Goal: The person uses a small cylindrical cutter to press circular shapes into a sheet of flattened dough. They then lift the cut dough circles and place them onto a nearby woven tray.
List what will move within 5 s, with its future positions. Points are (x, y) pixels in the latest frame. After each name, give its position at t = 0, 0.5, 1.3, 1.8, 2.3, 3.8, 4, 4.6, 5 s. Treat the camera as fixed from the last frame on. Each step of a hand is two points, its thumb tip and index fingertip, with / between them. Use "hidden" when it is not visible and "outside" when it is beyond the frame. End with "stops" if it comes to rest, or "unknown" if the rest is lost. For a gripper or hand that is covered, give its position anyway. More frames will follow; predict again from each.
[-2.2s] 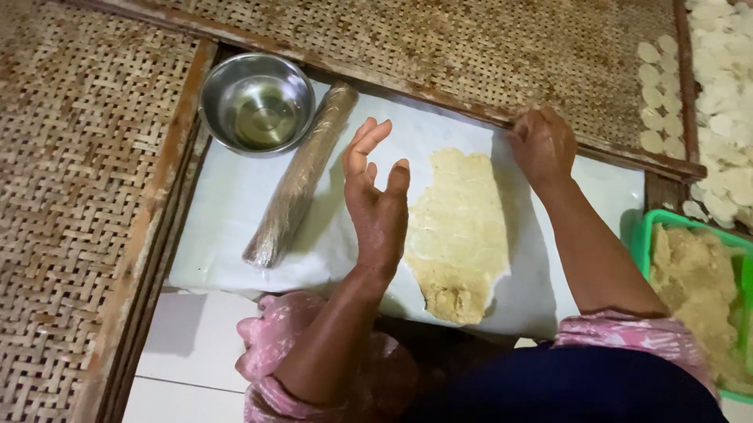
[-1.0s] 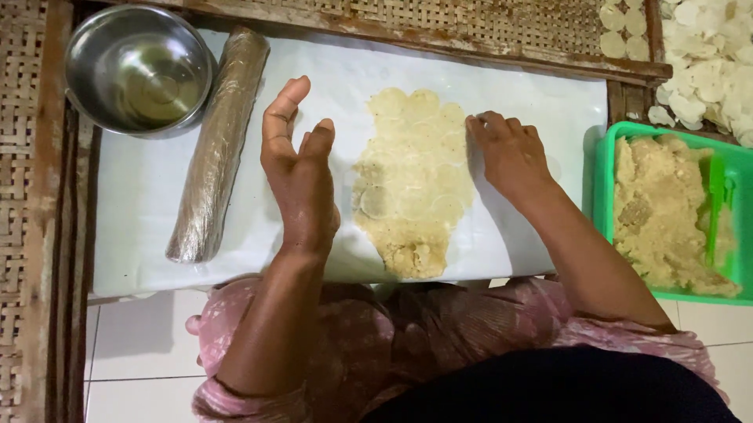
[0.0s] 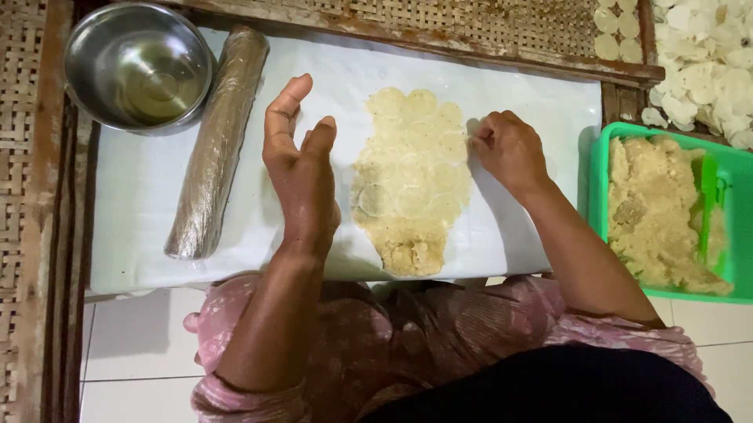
small strip of dough trimming: hidden hidden hidden hidden (465, 165) (461, 196) (472, 208) (420, 257) hidden
left hand: (330, 131)/(310, 84) (330, 135)/(309, 86) (332, 131)/(313, 86) (334, 134)/(313, 88) (335, 134)/(315, 89) (340, 136)/(317, 92) (339, 135)/(318, 90) (336, 134)/(313, 91) (328, 130)/(323, 75)
right hand: (478, 144)/(485, 141) (480, 139)/(481, 135) (475, 168)/(475, 164) (473, 165)/(471, 155) (475, 161)/(470, 156) (471, 199)/(469, 195) (489, 207)/(492, 208) (429, 254)/(425, 257) (451, 253)/(411, 232)

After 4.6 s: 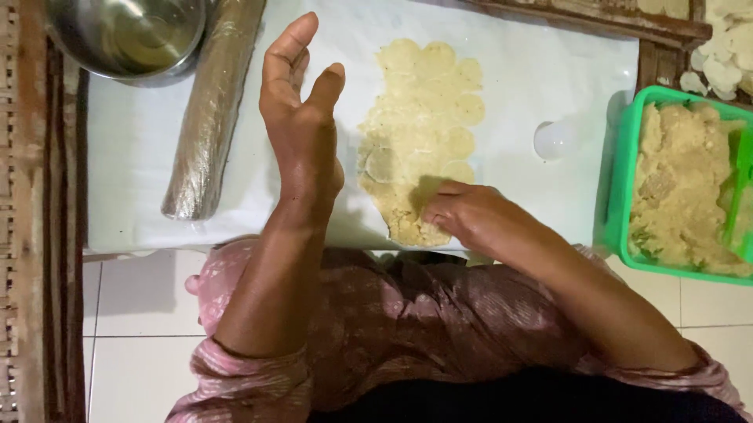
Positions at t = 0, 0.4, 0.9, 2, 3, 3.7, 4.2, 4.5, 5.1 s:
left hand: (339, 79)/(314, 26) (331, 76)/(327, 10) (361, 55)/(387, 16) (370, 55)/(375, 54) (418, 80)/(415, 73) (404, 62)/(422, 52) (466, 88)/(463, 60) (426, 184)/(449, 62) (482, 86)/(486, 70)
right hand: (435, 220)/(431, 223) (458, 220)/(418, 196) (452, 211)/(424, 203) (446, 201)/(441, 196) (454, 134)/(448, 112) (440, 185)/(421, 168) (486, 110)/(475, 64) (476, 124)/(436, 98) (510, 69)/(505, 39)

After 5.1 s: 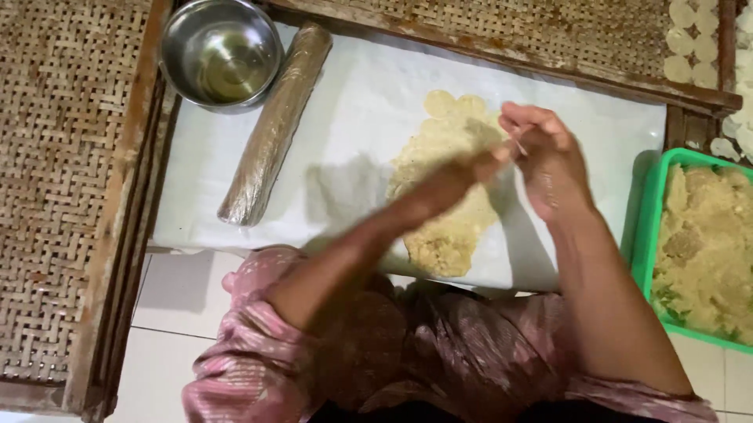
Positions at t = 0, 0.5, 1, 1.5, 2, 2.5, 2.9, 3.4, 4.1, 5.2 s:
left hand: (490, 145)/(502, 131) (379, 138)/(393, 116) (387, 142)/(397, 136) (392, 138)/(389, 134) (399, 136)/(388, 132) (384, 146)/(378, 131) (374, 158)/(366, 149) (379, 162)/(368, 149) (377, 162)/(370, 159) (379, 196)/(376, 198)
right hand: (523, 130)/(519, 106) (528, 135)/(519, 124) (518, 140)/(507, 130) (517, 144)/(506, 130) (519, 143)/(507, 131) stops

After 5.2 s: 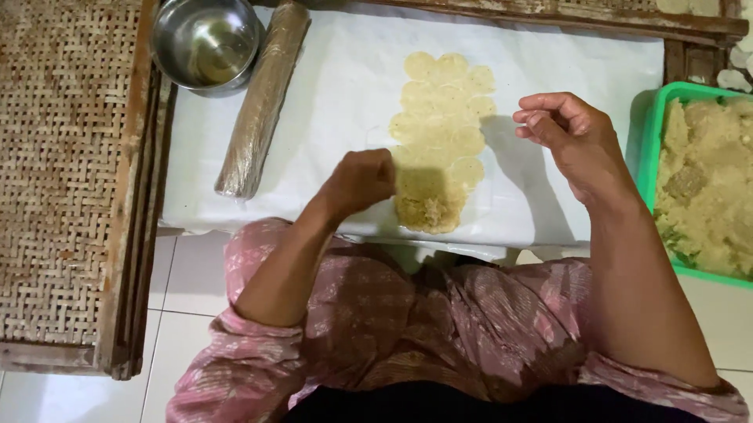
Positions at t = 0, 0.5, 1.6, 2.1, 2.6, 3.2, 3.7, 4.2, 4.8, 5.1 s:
small dough scrap: hidden hidden hidden hidden hidden hidden hidden (451, 75) (462, 140) (438, 216)
left hand: (386, 181)/(383, 183) (429, 206)/(422, 204) (378, 136)/(388, 127) (352, 104)/(353, 108) (358, 113)/(351, 99) (361, 119)/(355, 102) (364, 120)/(358, 103) (362, 121)/(358, 104) (359, 120)/(352, 101) (363, 122)/(359, 104)
right hand: (530, 117)/(522, 106) (536, 114)/(532, 101) (515, 110)/(514, 100) (486, 102)/(474, 101) (453, 85)/(425, 82) (450, 94)/(441, 90) (463, 82)/(460, 77) (455, 89)/(458, 79) (479, 141)/(476, 135) (448, 219)/(452, 213)

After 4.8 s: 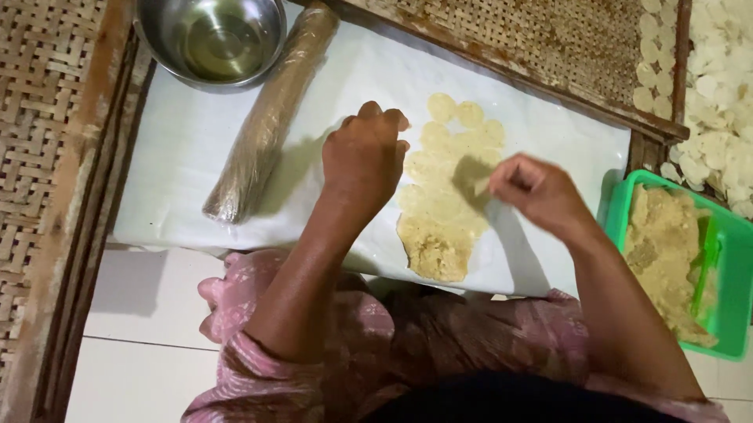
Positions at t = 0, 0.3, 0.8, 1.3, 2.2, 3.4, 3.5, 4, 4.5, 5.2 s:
small dough scrap: (481, 186) (447, 254) stops
left hand: (397, 147)/(397, 127) (399, 150)/(400, 131) (398, 151)/(398, 134) (398, 154)/(399, 136) (404, 150)/(404, 135) stops
right hand: (498, 190)/(497, 184) (459, 259)/(463, 253) (454, 259)/(462, 250) (497, 150)/(476, 130) (489, 133)/(475, 132) (488, 129)/(483, 124) (486, 131)/(484, 128) (485, 136)/(488, 134) (484, 150)/(493, 151) (510, 165)/(511, 149)

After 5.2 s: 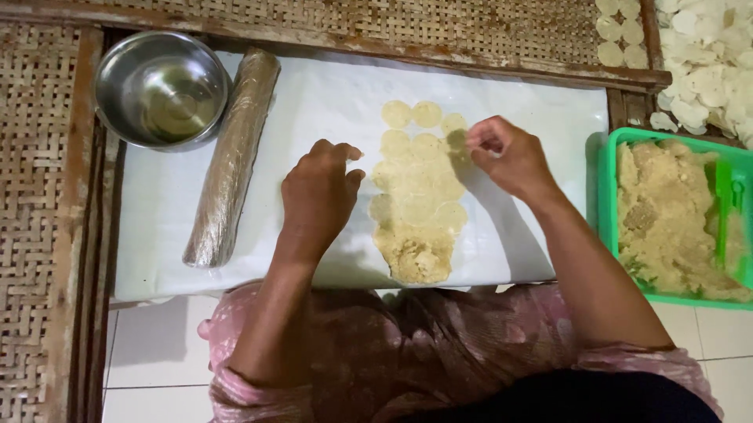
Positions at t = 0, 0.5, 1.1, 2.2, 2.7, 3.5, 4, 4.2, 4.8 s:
small dough scrap: hidden (446, 145) (434, 241) (425, 260) hidden hidden hidden hidden hidden
left hand: (354, 179)/(354, 158) (355, 178)/(354, 159) (355, 178)/(354, 158) (350, 177)/(345, 171) (364, 197)/(372, 187) (352, 191)/(364, 179) (352, 196)/(365, 181) (351, 196)/(365, 180) (359, 194)/(364, 180)
right hand: (475, 155)/(472, 138) (450, 148)/(449, 140) (445, 236)/(437, 228) (445, 256)/(441, 253) (462, 199)/(440, 183) (424, 201)/(394, 196) (416, 192)/(409, 188) (410, 199)/(400, 192) (411, 206)/(416, 196)

